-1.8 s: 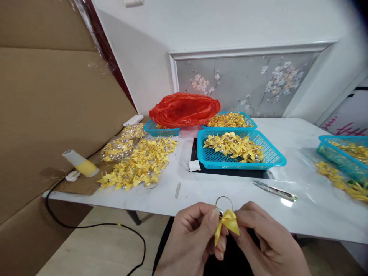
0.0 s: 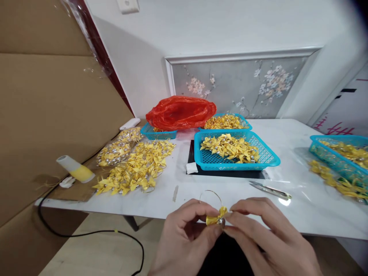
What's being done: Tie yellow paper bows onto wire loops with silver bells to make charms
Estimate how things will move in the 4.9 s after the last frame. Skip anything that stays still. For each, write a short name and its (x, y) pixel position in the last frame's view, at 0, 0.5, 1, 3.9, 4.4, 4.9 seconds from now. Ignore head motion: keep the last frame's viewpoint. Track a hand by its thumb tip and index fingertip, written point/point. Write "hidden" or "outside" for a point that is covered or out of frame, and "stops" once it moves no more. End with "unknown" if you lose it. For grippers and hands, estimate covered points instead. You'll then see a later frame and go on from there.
yellow bow charm with silver bell and wire loop: (219, 219) (198, 196) (233, 223) (232, 232) (233, 234) (240, 254)
left hand: (225, 224)/(224, 220) (201, 199)/(204, 198) (232, 225)/(230, 223) (229, 231)/(236, 242) (233, 239)/(233, 234) (247, 263)/(229, 237)
right hand: (238, 223)/(228, 223) (240, 232)/(237, 255) (253, 225)/(241, 224) unknown

